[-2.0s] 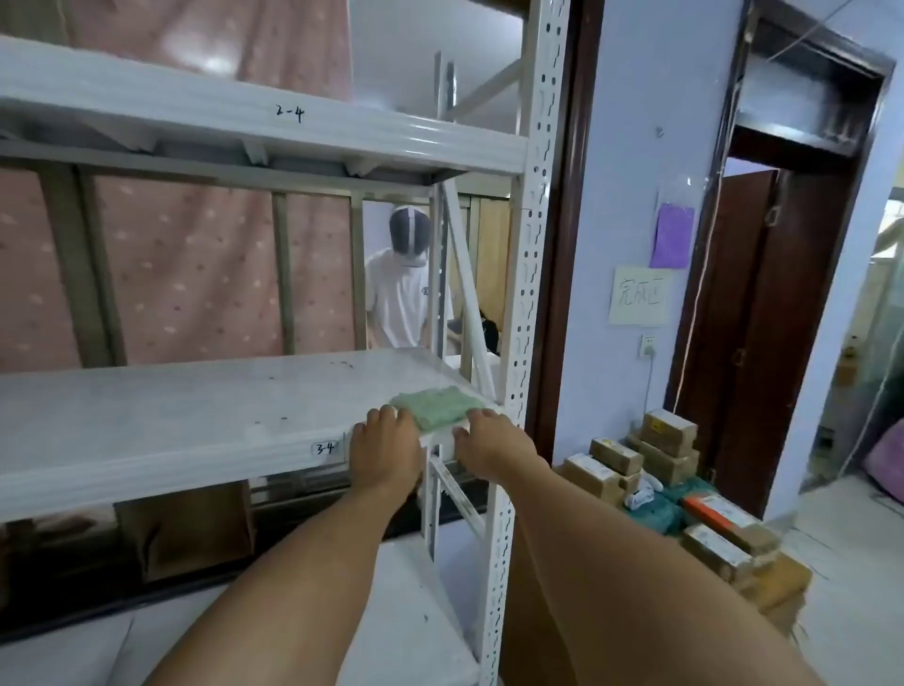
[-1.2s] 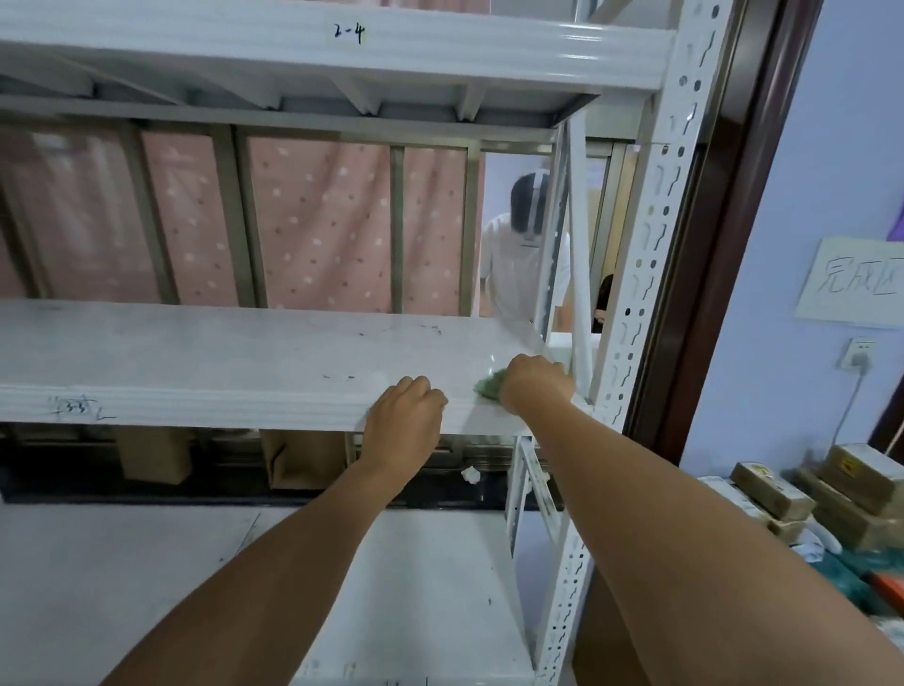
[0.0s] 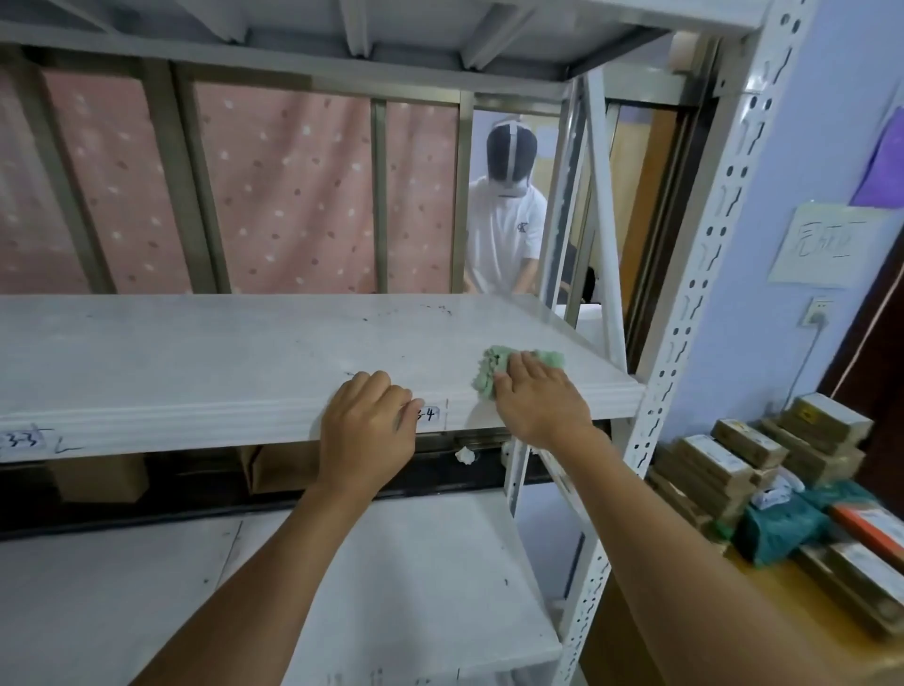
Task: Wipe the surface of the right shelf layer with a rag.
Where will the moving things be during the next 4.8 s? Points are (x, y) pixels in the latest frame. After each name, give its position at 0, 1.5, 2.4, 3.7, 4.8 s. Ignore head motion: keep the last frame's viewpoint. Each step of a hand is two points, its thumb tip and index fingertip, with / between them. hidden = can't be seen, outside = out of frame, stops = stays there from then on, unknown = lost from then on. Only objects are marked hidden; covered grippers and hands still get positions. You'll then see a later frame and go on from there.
green rag: (511, 368) (524, 338) (412, 331) (520, 320) (436, 315)
left hand: (406, 391)/(397, 403) (445, 367)/(424, 404) (437, 363)/(419, 399) (431, 393)/(428, 399) (373, 388)/(352, 408)
right hand: (501, 373)/(512, 353) (522, 341)/(528, 330) (419, 336)/(408, 319) (524, 323)/(528, 311) (438, 317)/(443, 301)

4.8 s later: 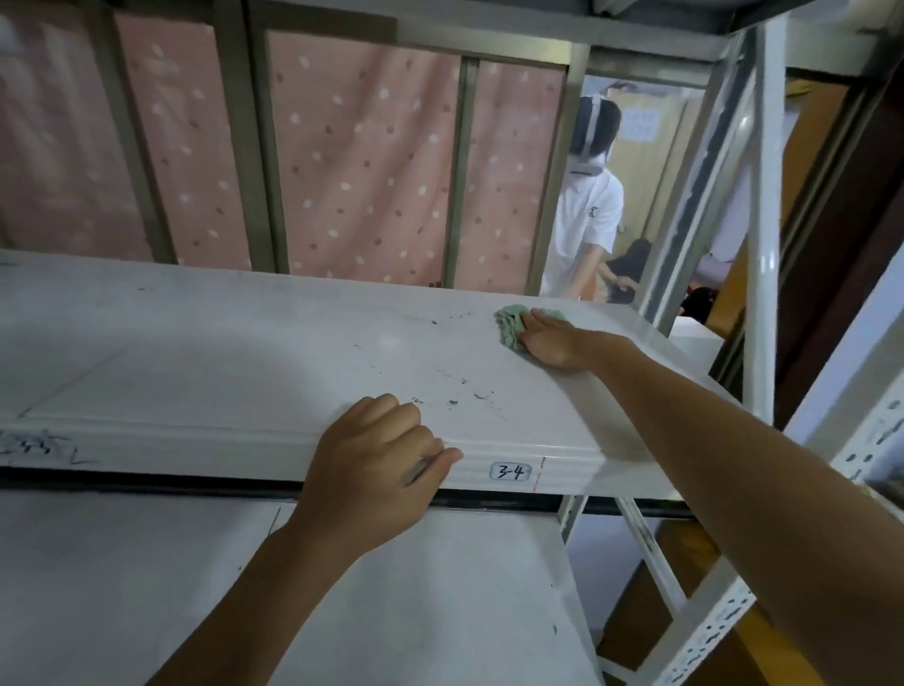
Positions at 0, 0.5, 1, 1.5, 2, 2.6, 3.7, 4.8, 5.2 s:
green rag: (520, 325) (451, 316) (445, 354) (466, 310) (419, 290) (370, 325) (352, 299) (192, 369) (209, 368)
left hand: (450, 430)/(419, 452) (448, 429)/(413, 453) (451, 426)/(409, 457) (428, 441)/(421, 436) (406, 435)/(368, 432) (399, 439)/(367, 437) (318, 427)/(290, 420) (120, 381)/(143, 362) (172, 349)/(176, 344)
right hand: (523, 329)/(528, 308) (465, 329)/(448, 315) (462, 363)/(437, 336) (471, 323)/(467, 333) (386, 279)/(396, 310) (377, 331)/(350, 324) (336, 284)/(347, 288) (219, 352)/(176, 342) (315, 337)/(298, 321)

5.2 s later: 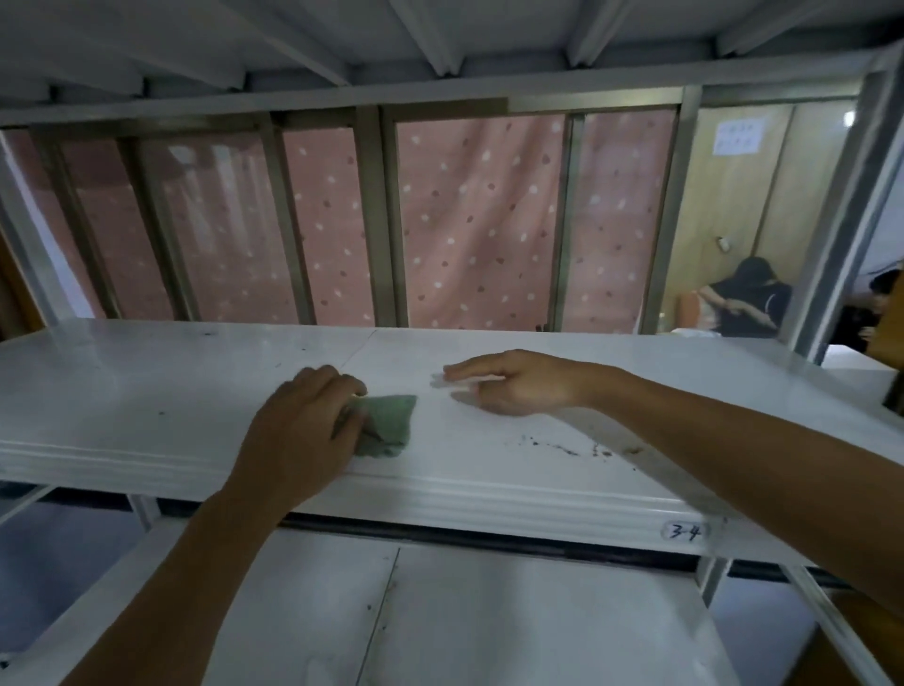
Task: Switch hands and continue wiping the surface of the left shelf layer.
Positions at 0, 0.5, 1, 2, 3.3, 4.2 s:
green rag: (381, 423) (381, 422) (380, 424) (384, 435) (727, 515) (749, 561)
left hand: (357, 408)/(354, 402) (362, 428)/(335, 445) (372, 422)/(375, 402) (449, 389)/(414, 380) (857, 605)/(868, 543) (788, 453)/(772, 443)
right hand: (465, 392)/(445, 377) (604, 386)/(583, 370) (654, 395)/(629, 377) (769, 413)/(744, 393) (817, 381)/(779, 393) (757, 581)/(740, 511)

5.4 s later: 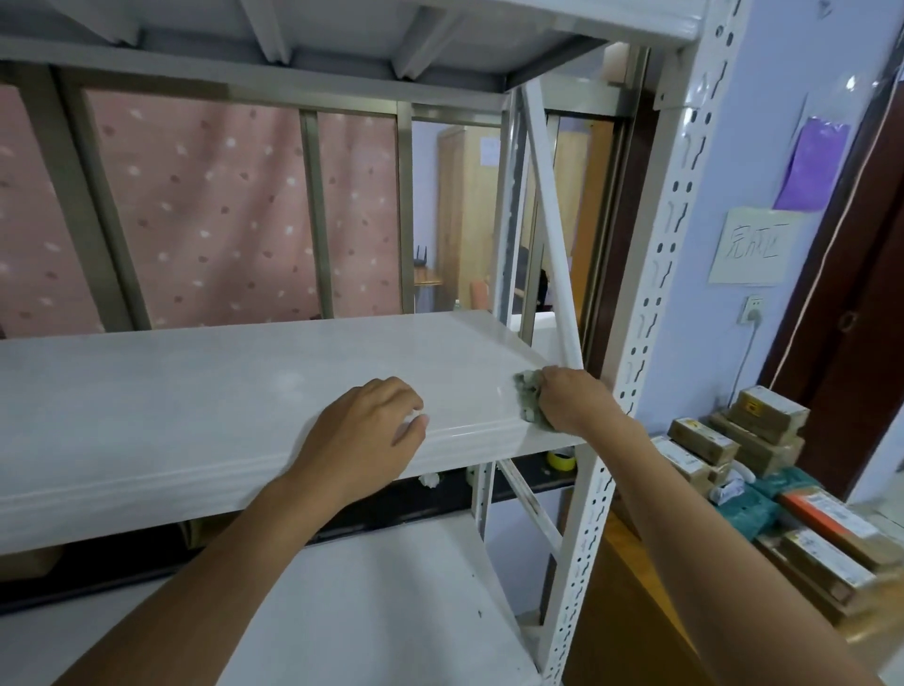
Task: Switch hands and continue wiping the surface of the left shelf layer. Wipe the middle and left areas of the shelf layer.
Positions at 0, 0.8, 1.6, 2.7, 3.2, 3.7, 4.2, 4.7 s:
green rag: (533, 396) (401, 408) (419, 344) (446, 318) (333, 360) (326, 421) (326, 426) (101, 465)
left hand: (419, 411)/(416, 412) (375, 426)/(360, 447) (396, 410)/(375, 446) (380, 401)/(344, 438) (369, 393)/(333, 441) (286, 446)/(281, 455) (195, 487)/(211, 468) outside
right hand: (555, 382)/(555, 379) (387, 402)/(390, 383) (418, 342)/(423, 331) (444, 311)/(449, 306) (333, 362)/(316, 346) (334, 432)/(304, 407) (267, 437)/(294, 412) outside/(74, 449)

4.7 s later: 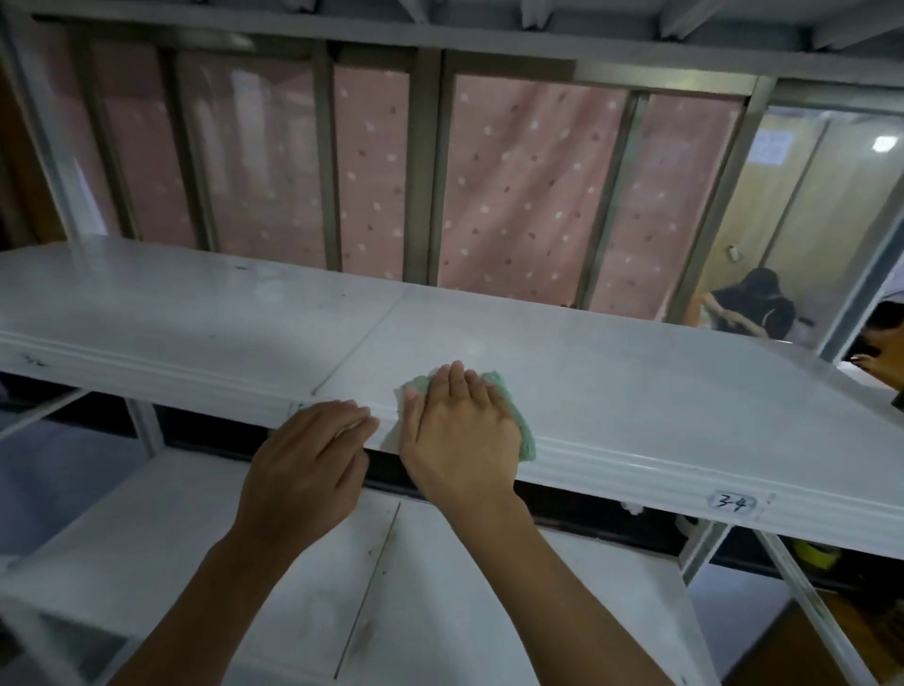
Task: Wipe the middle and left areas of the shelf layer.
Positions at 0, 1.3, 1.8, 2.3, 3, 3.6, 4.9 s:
green rag: (473, 407) (306, 384) (303, 371) (272, 351) (246, 325) (336, 308) (257, 301)
left hand: (346, 424)/(357, 415) (202, 371)/(222, 371) (200, 373)/(212, 378) (150, 351)/(152, 361) (119, 343)/(119, 358) (156, 342)/(134, 362) (152, 342)/(114, 366)
right hand: (415, 393)/(448, 386) (311, 305)/(324, 322) (310, 333)/(355, 356) (281, 358)/(281, 353) (207, 330)/(273, 317) (296, 313)/(355, 299) (250, 312)/(275, 295)

